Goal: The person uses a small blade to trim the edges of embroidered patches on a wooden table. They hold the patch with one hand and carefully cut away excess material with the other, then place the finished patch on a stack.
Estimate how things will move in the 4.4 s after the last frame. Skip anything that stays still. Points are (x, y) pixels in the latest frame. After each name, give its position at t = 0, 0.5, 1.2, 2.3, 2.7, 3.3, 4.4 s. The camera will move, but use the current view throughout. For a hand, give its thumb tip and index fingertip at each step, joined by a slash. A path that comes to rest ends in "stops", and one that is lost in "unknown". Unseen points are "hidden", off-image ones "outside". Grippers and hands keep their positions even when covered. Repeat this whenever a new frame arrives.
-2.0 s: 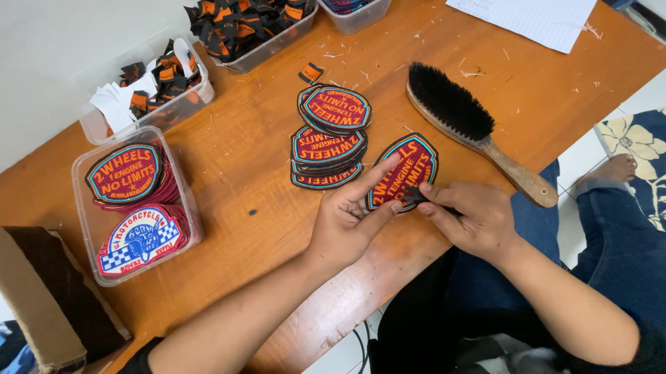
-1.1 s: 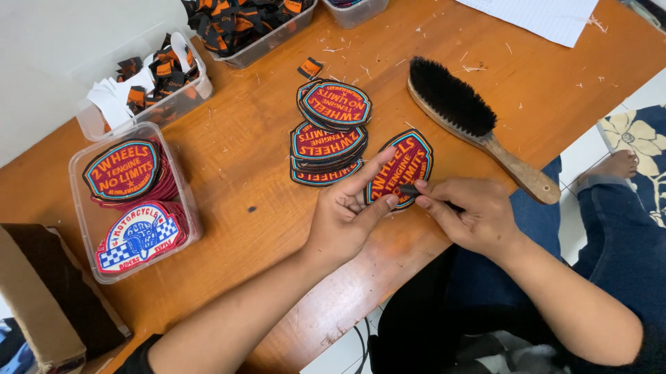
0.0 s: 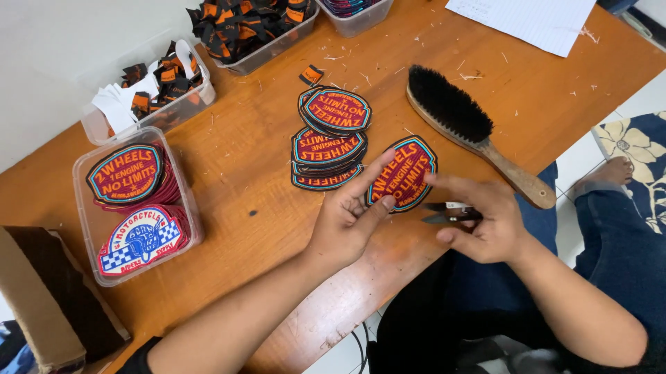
red embroidered 2 Wheels patch: (402, 175) (400, 173) (389, 172) (389, 176) (388, 176) (383, 200) (389, 206)
small black thread snips: (452, 212) (434, 241) (427, 195) (429, 205) (431, 202) (425, 223) (424, 222)
left hand: (394, 198)/(389, 152) (392, 194)/(387, 147) (392, 198)/(375, 152) (387, 199)/(374, 151) (385, 199)/(372, 149) (373, 194)/(380, 167) (383, 202)/(392, 173)
right hand: (433, 236)/(424, 182) (418, 247)/(399, 230) (415, 193)/(414, 184) (420, 212)/(426, 192) (422, 207)/(424, 196) (409, 236)/(411, 213) (417, 231)/(413, 216)

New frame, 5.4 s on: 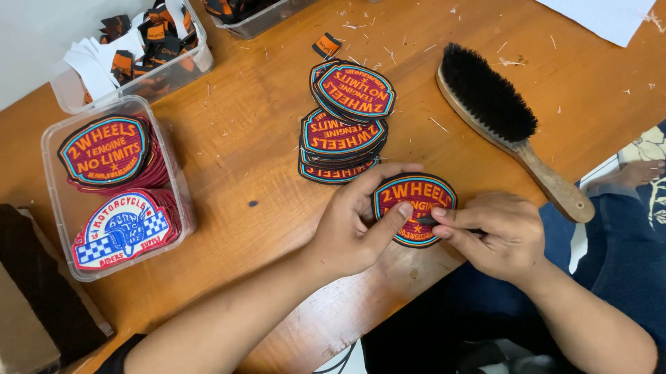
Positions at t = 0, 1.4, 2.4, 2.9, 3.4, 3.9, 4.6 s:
red embroidered 2 Wheels patch: (414, 210) (411, 206) (411, 201) (412, 198) (415, 194) (414, 185) (406, 176)
small black thread snips: (445, 224) (446, 222) (451, 220) (449, 217) (470, 222) (479, 208) (445, 203)
left hand: (410, 204)/(419, 169) (406, 203)/(416, 167) (409, 198)/(412, 161) (412, 198)/(411, 160) (398, 187)/(406, 149) (407, 200)/(379, 130) (399, 188)/(381, 165)
right hand: (434, 234)/(438, 219) (433, 231)/(435, 217) (430, 219)/(432, 208) (432, 212)/(434, 209) (445, 253)/(455, 178) (496, 206)/(457, 194) (429, 206)/(438, 180)

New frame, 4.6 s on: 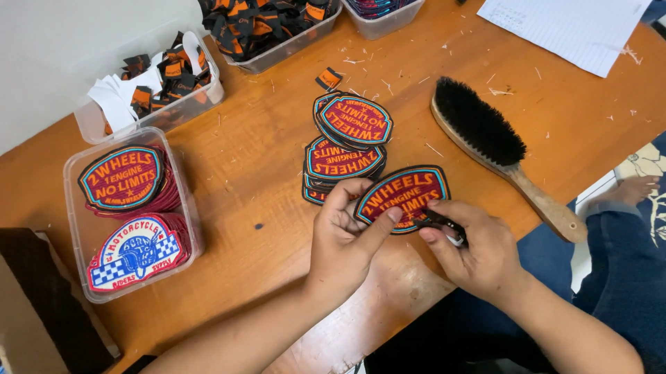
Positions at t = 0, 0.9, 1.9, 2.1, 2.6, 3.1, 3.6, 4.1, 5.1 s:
red embroidered 2 Wheels patch: (403, 199) (397, 200) (407, 204) (410, 206) (415, 204) (418, 203) (418, 203) (422, 204) (416, 205)
left hand: (397, 210)/(379, 189) (406, 211)/(402, 196) (391, 206)/(410, 199) (396, 210)/(414, 196) (397, 220)/(422, 213) (397, 217)/(422, 211) (403, 219)/(427, 212) (406, 223)/(429, 217) (407, 220)/(417, 211)
right hand: (426, 227)/(434, 203) (421, 219)/(420, 224) (433, 220)/(430, 215) (427, 226)/(423, 217) (427, 222)/(423, 216) (427, 223)/(423, 217) (428, 223)/(421, 216) (429, 223)/(428, 214) (423, 228)/(420, 213)

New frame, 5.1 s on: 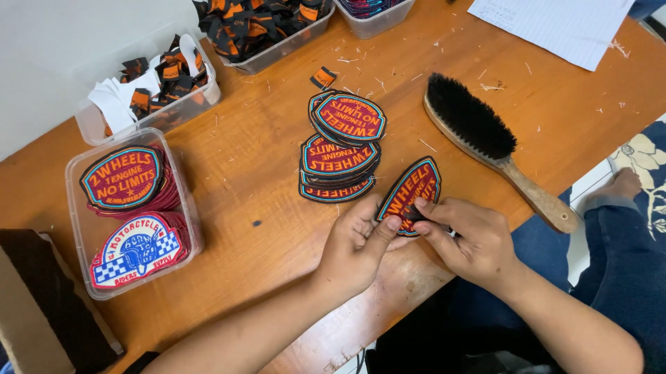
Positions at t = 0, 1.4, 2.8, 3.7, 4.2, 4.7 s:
red embroidered 2 Wheels patch: (409, 196) (419, 194) (405, 182) stops
small black thread snips: (429, 219) (488, 182) (433, 216) (435, 218) (435, 220) (451, 215)
left hand: (400, 212)/(410, 203) (395, 203)/(418, 200) (400, 210)/(406, 189) (406, 213)/(415, 197) (408, 213)/(420, 202) (403, 217)/(420, 203)
right hand: (416, 219)/(413, 205) (467, 180)/(458, 170) (417, 215)/(421, 209) (419, 216)/(425, 210) (419, 218)/(427, 212) (437, 214)/(436, 203)

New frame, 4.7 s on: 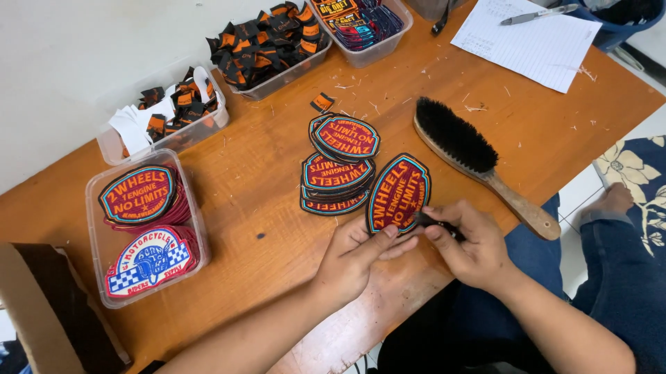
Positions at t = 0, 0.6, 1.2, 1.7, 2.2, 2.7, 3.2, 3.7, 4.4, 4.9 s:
red embroidered 2 Wheels patch: (399, 195) (397, 196) (399, 198) (395, 199) (397, 199) (402, 200) (396, 195) (398, 199) (402, 213) (404, 205)
small black thread snips: (441, 225) (433, 228) (432, 228) (426, 230) (416, 229) (416, 231) (427, 233) (418, 230) (461, 208) (463, 213)
left hand: (396, 227)/(411, 214) (396, 227)/(410, 217) (397, 227)/(411, 221) (396, 227)/(409, 224) (393, 228)/(405, 226) (398, 230)/(411, 232) (394, 224)/(407, 221) (396, 227)/(409, 228) (393, 238)/(404, 236) (385, 215)/(395, 219)
right hand: (429, 225)/(428, 215) (414, 227)/(420, 220) (413, 227)/(420, 223) (413, 229)/(416, 225) (412, 232)/(412, 232) (414, 235)/(412, 228) (414, 228)/(417, 226) (414, 228)/(414, 230) (425, 227)/(443, 188) (443, 205)/(440, 216)

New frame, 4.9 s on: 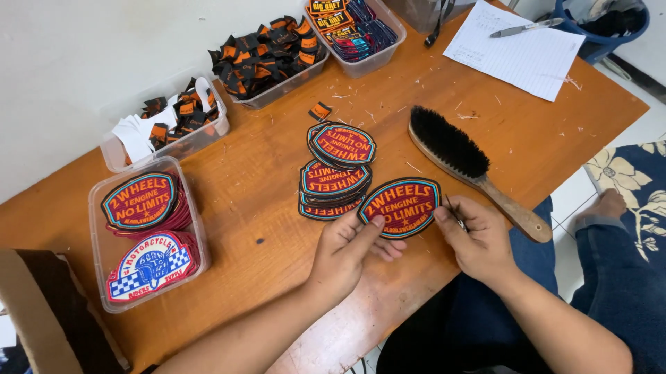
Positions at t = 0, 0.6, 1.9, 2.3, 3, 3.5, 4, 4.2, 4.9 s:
red embroidered 2 Wheels patch: (400, 209) (400, 207) (372, 210) (174, 175) (136, 198) stops
small black thread snips: (456, 216) (457, 214) (441, 207) (237, 143) (220, 139) (396, 178) (390, 178) (397, 173) (508, 179)
red embroidered patch with white backing: (344, 144) (344, 144) (344, 144) (344, 144) (344, 144) (344, 144) (361, 148) (369, 149) (425, 194)
left hand: (380, 219)/(391, 223) (375, 214)/(387, 209) (371, 226)/(385, 230) (425, 258)/(434, 215) (404, 240)/(401, 218) (352, 188)/(320, 155) (347, 197)/(330, 141) (353, 200)/(351, 157) (386, 228)/(352, 177)
right hand: (437, 209)/(434, 219) (439, 209)/(438, 220) (414, 203)/(417, 210) (222, 156)/(233, 161) (213, 174)/(240, 157) (369, 195)/(389, 184) (373, 176)/(391, 183) (380, 176)/(398, 175) (445, 172)/(487, 202)

